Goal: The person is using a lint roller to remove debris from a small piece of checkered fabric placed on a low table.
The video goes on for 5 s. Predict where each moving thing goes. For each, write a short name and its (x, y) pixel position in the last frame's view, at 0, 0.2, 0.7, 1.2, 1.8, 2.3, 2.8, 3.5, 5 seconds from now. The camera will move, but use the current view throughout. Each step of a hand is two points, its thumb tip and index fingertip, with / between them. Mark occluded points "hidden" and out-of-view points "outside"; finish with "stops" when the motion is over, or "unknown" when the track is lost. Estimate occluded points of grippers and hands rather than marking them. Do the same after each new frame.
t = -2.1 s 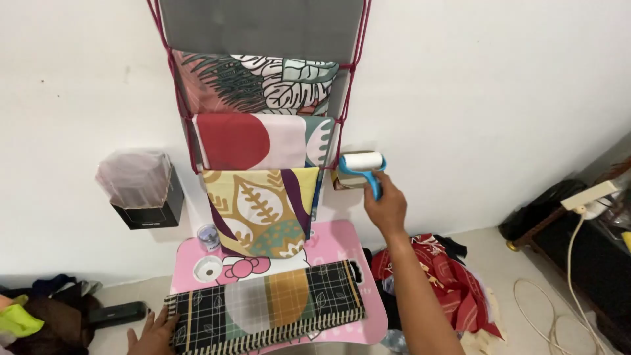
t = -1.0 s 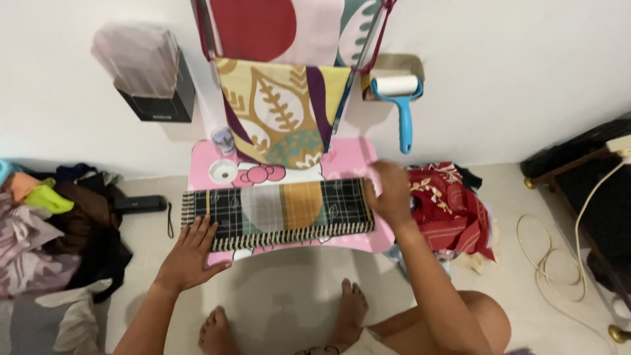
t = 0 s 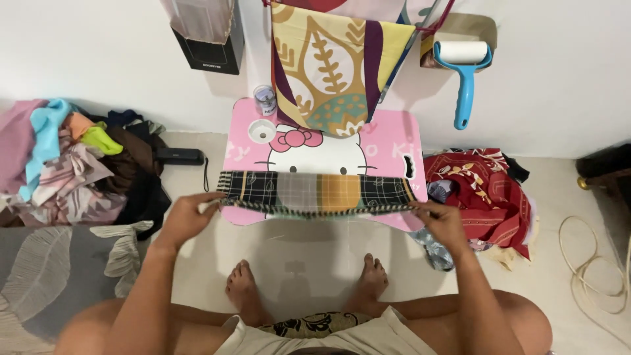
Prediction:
blue-handled lint roller: (465, 69) (465, 69) (465, 69) (465, 69) (465, 69) (474, 66) (388, 212) (386, 217) (330, 197)
left hand: (216, 207)/(222, 196) (198, 173)/(195, 165) (252, 179)/(245, 162) (259, 184)/(245, 161) (250, 195)/(234, 167) (250, 194)/(235, 167) (253, 188)/(238, 166) (253, 192)/(240, 170) (245, 208)/(237, 191)
right hand: (417, 212)/(412, 204) (429, 186)/(433, 175) (383, 183)/(390, 167) (364, 186)/(375, 167) (477, 148)/(480, 140) (465, 100)/(481, 78) (391, 230)/(393, 214) (390, 237)/(392, 221) (328, 215)/(336, 204)

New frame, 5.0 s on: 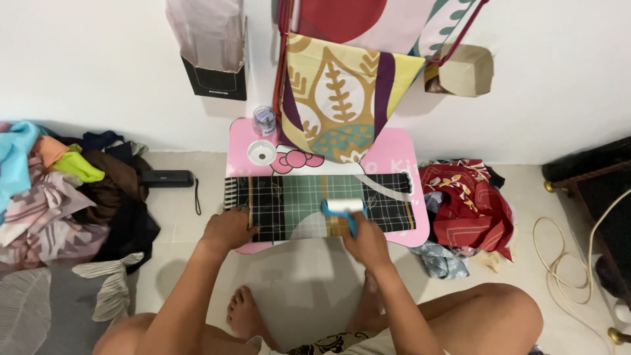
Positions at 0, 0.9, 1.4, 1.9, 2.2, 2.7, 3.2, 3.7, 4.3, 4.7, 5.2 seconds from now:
blue-handled lint roller: (347, 215) (319, 232) (287, 184) (263, 235) (261, 183) (243, 209) (235, 244) (241, 182) (352, 183) (379, 187) (285, 200)
left hand: (257, 228)/(245, 210) (243, 223)/(232, 213) (228, 220)/(223, 216) (224, 229)/(222, 233) (223, 225)/(220, 229) (201, 191)/(188, 182) (201, 191)/(191, 187) (217, 203)/(209, 199) (228, 208)/(225, 196) (225, 214)/(217, 186) (218, 215)/(211, 196)
right hand: (345, 232)/(350, 220) (316, 251)/(323, 238) (285, 202)/(292, 190) (260, 255)/(267, 237) (256, 200)/(264, 184) (237, 224)/(247, 213) (229, 265)/(240, 248) (239, 197)/(244, 184) (372, 189)/(363, 177) (398, 196)/(389, 183) (303, 205)/(294, 193)

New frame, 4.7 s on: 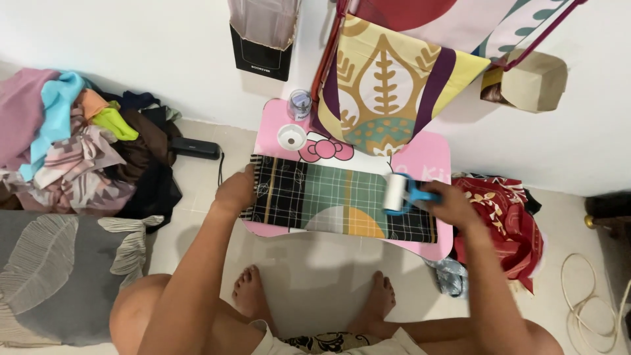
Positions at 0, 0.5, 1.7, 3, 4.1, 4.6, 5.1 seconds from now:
blue-handled lint roller: (410, 194) (314, 191) (351, 213) (383, 217) (338, 188) (421, 197) (298, 172)
left hand: (251, 194)/(247, 165) (244, 195)/(240, 175) (243, 205)/(242, 182) (245, 204)/(241, 199) (243, 191)/(237, 191) (248, 185)/(242, 188) (249, 184)/(243, 179)
right hand: (428, 206)/(421, 191) (331, 199)/(324, 186) (363, 222)/(359, 210) (399, 226)/(394, 213) (351, 199)/(345, 184) (436, 208)/(434, 196) (315, 181)/(308, 168)

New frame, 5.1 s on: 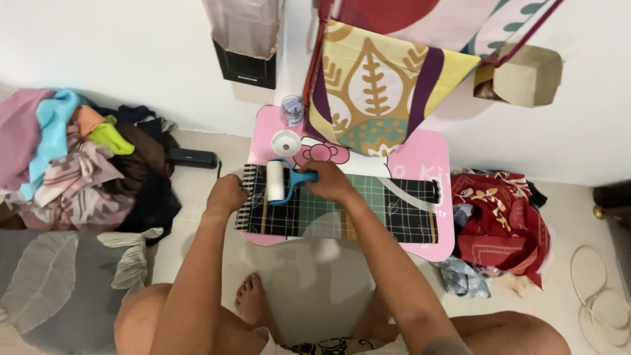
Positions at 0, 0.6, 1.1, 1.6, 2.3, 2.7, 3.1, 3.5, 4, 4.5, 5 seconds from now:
blue-handled lint roller: (291, 179) (461, 204) (544, 134) (531, 116) (528, 108) stops
black and green checkered fabric: (338, 205) (338, 205) (338, 205) (338, 205) (336, 209) (338, 207) (336, 205) (333, 206) (333, 206) (346, 166) (345, 188)
left hand: (244, 193)/(239, 188) (245, 193)/(239, 196) (239, 204)/(234, 205) (236, 207)/(232, 209) (241, 190)/(234, 205) (244, 182)/(239, 183) (245, 184)/(231, 175) (247, 181)/(245, 159) (250, 177)/(248, 171) (243, 158)/(246, 149) (247, 210)/(246, 207)
right hand: (309, 187)/(301, 175) (473, 217)/(472, 201) (533, 169)/(549, 147) (515, 140)/(529, 126) (478, 200)/(491, 195) (337, 226)/(342, 213) (354, 205)/(362, 190) (414, 188)/(413, 169) (410, 197)/(411, 188) (453, 185)/(460, 181) (425, 233)/(426, 227)

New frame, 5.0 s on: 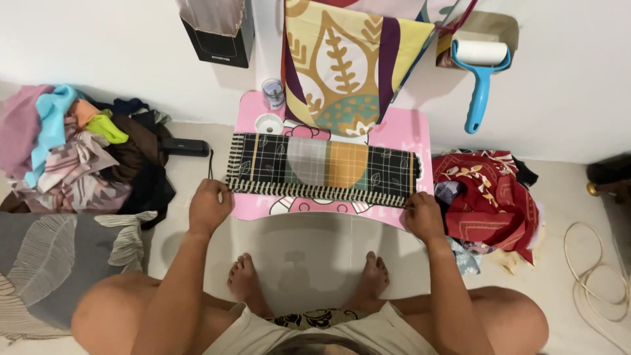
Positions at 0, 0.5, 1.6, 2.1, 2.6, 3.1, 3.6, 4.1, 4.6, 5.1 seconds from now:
black and green checkered fabric: (323, 170) (323, 173) (329, 177) (336, 173) (348, 177) (325, 172) (329, 175) (329, 175) (330, 178) (328, 182)
left hand: (225, 194)/(225, 192) (231, 191)/(224, 191) (291, 179)/(292, 177) (334, 232)/(332, 198) (321, 228)/(326, 203) (299, 221)/(303, 201) (306, 225)/(314, 202) (307, 228)/(311, 202) (304, 232)/(310, 207) (302, 204)/(304, 191)
right hand: (407, 212)/(408, 206) (351, 209)/(356, 190) (268, 168)/(280, 165) (309, 148)/(313, 153) (375, 179)/(377, 171) (344, 170)/(346, 142) (366, 186)/(368, 160) (366, 189)/(365, 167) (366, 190)/(368, 172) (365, 192)/(369, 175)

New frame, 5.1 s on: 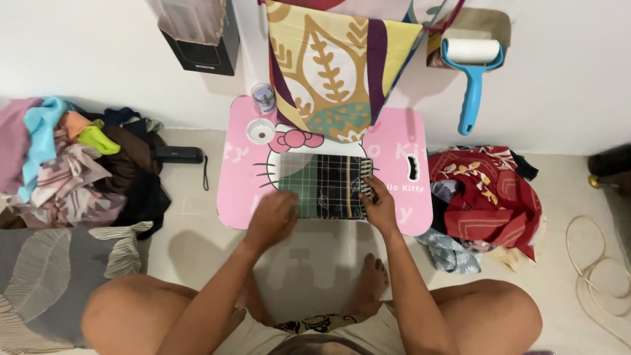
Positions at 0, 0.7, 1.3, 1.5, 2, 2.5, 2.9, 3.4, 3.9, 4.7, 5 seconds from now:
left hand: (296, 210)/(298, 196) (292, 166)/(293, 155) (299, 160)/(296, 156) (299, 161)/(293, 153) (305, 183)/(298, 160) (306, 185)/(296, 160) (304, 187)/(295, 161) (306, 186)/(295, 161) (306, 196)/(298, 173) (302, 203)/(293, 178) (289, 214)/(279, 187)
right hand: (360, 195)/(364, 178) (365, 197)/(367, 178) (366, 198)/(368, 177) (364, 200)/(366, 179) (363, 200)/(365, 180) (306, 187)/(314, 169) (308, 180)/(318, 162) (347, 186)/(363, 170) (318, 204)/(331, 178) (406, 205)/(422, 195) (482, 153)/(491, 144)

